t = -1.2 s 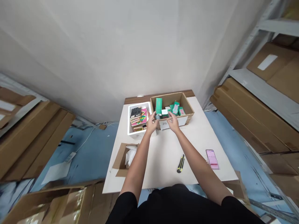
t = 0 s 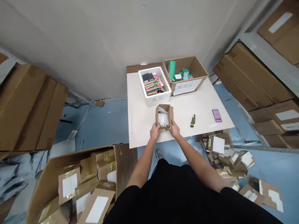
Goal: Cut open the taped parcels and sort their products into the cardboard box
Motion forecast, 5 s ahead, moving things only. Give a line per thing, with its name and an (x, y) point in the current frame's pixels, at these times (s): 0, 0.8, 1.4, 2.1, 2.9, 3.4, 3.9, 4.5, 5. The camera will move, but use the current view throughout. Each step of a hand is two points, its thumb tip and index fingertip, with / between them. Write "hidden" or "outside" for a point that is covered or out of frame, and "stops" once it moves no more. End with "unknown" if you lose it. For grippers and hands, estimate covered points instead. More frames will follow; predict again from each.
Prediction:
open small cardboard box with white packing: (164, 117) (295, 151) hidden hidden hidden hidden hidden hidden hidden
taped cardboard parcel with white label: (97, 208) (97, 208) (97, 208) (97, 208) (104, 204) (102, 211) outside (113, 142) (171, 114)
left hand: (161, 130)/(162, 127) (261, 152)/(264, 151) (247, 139)/(254, 133) (141, 148)/(139, 140) (119, 183)/(105, 197) (120, 198)/(105, 210) (106, 211)/(90, 220) (126, 153)/(113, 147) (172, 125)/(170, 118)
right hand: (169, 129)/(168, 128) (273, 162)/(271, 158) (263, 144)/(265, 138) (148, 140)/(143, 133) (93, 193)/(80, 197) unknown

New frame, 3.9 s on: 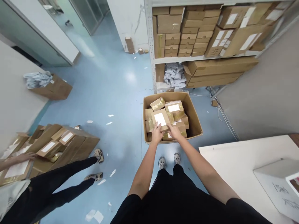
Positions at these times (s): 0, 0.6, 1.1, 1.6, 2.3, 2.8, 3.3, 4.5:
taped cardboard parcel with white label: (160, 119) (231, 141) (270, 215) (261, 213) (262, 212) outside outside outside
yellow and black utility knife: outside outside outside outside outside outside outside (268, 223)
left hand: (163, 132)/(161, 123) (215, 151)/(225, 140) (249, 212)/(260, 209) (244, 211)/(254, 201) (251, 204)/(272, 213) outside/(263, 215) outside/(267, 217) outside/(266, 218)
right hand: (168, 131)/(166, 125) (222, 155)/(225, 149) (253, 223)/(258, 216) (245, 223)/(250, 215) outside outside outside/(275, 220) outside/(272, 223)

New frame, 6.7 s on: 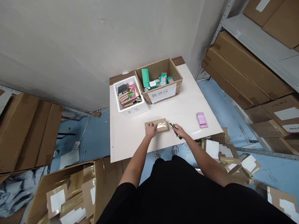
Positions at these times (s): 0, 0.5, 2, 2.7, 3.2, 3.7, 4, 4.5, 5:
taped cardboard parcel with white label: (156, 126) (160, 125) (157, 128) (159, 128) (149, 130) (142, 131) (137, 134) stops
yellow and black utility knife: (176, 131) (166, 115) (174, 131) (168, 118) (158, 128) (152, 130) (145, 135) (138, 126) (139, 127)
left hand: (158, 130)/(157, 124) (159, 133)/(157, 128) (164, 133)/(158, 125) (157, 133)/(155, 128) (148, 135)/(143, 129) (141, 138)/(136, 128) (136, 141)/(135, 128) (140, 142)/(136, 128) (141, 142)/(136, 128)
right hand: (172, 128)/(172, 126) (160, 118)/(168, 111) (170, 128)/(171, 128) (162, 120)/(168, 119) (158, 123)/(157, 126) (150, 126)/(149, 128) (142, 130)/(142, 132) (136, 127)/(139, 126) (138, 132)/(140, 128)

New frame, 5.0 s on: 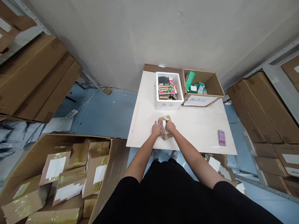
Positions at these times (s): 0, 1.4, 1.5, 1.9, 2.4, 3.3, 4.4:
taped cardboard parcel with white label: (165, 127) (179, 129) (179, 128) (180, 128) (181, 128) (187, 132) (183, 128)
yellow and black utility knife: (167, 121) (190, 122) (190, 123) (196, 135) (200, 138) (196, 135) (200, 137)
left hand: (166, 136)/(163, 121) (181, 134)/(181, 126) (180, 134)/(182, 126) unknown
right hand: (166, 125)/(167, 123) (185, 126)/(190, 123) (187, 125)/(191, 124) (196, 131)/(195, 133) (199, 134)/(199, 137) (193, 134)/(196, 134) (197, 129)/(200, 134)

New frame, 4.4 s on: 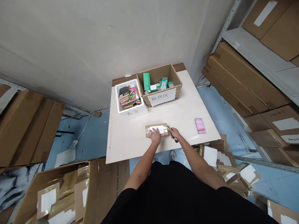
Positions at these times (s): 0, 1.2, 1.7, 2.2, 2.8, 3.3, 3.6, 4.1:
taped cardboard parcel with white label: (156, 130) (154, 129) (148, 130) stops
yellow and black utility knife: (173, 134) (179, 130) stops
left hand: (162, 135)/(157, 128) (151, 132)/(147, 126) (146, 132)/(142, 131) (144, 132)/(144, 132) (138, 133)/(135, 126) (145, 141)/(148, 139) (147, 144)/(147, 143) (149, 144)/(149, 144)
right hand: (167, 128)/(171, 131) (158, 127)/(163, 123) (150, 124)/(155, 122) (151, 124)/(156, 124) (152, 131)/(157, 124) (156, 131)/(163, 128) (152, 130)/(152, 126) (148, 126)/(145, 119)

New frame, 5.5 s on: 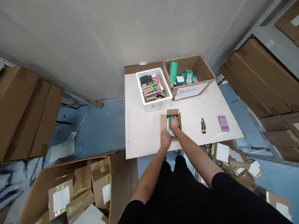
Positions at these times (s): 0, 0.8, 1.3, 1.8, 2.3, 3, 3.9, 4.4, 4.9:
taped cardboard parcel with white label: (171, 126) (171, 125) (171, 126) (172, 126) (168, 123) (160, 121) (158, 123) stops
green and white product box: (170, 123) (173, 120) (176, 118) (178, 121) (185, 117) (189, 123) (192, 125) (187, 124) (189, 124)
left hand: (173, 139)/(172, 139) (170, 139)/(170, 137) (170, 138)/(171, 132) (171, 138)/(172, 138) (167, 136)/(169, 137) (168, 129)/(168, 122) (185, 127)/(187, 117) (183, 129)/(185, 120) (186, 120)/(187, 119)
right hand: (170, 122)/(171, 117) (171, 123)/(172, 114) (175, 120)/(177, 113) (175, 123)/(177, 115) (181, 119)/(185, 112) (184, 127)/(184, 120) (190, 129)/(186, 121) stops

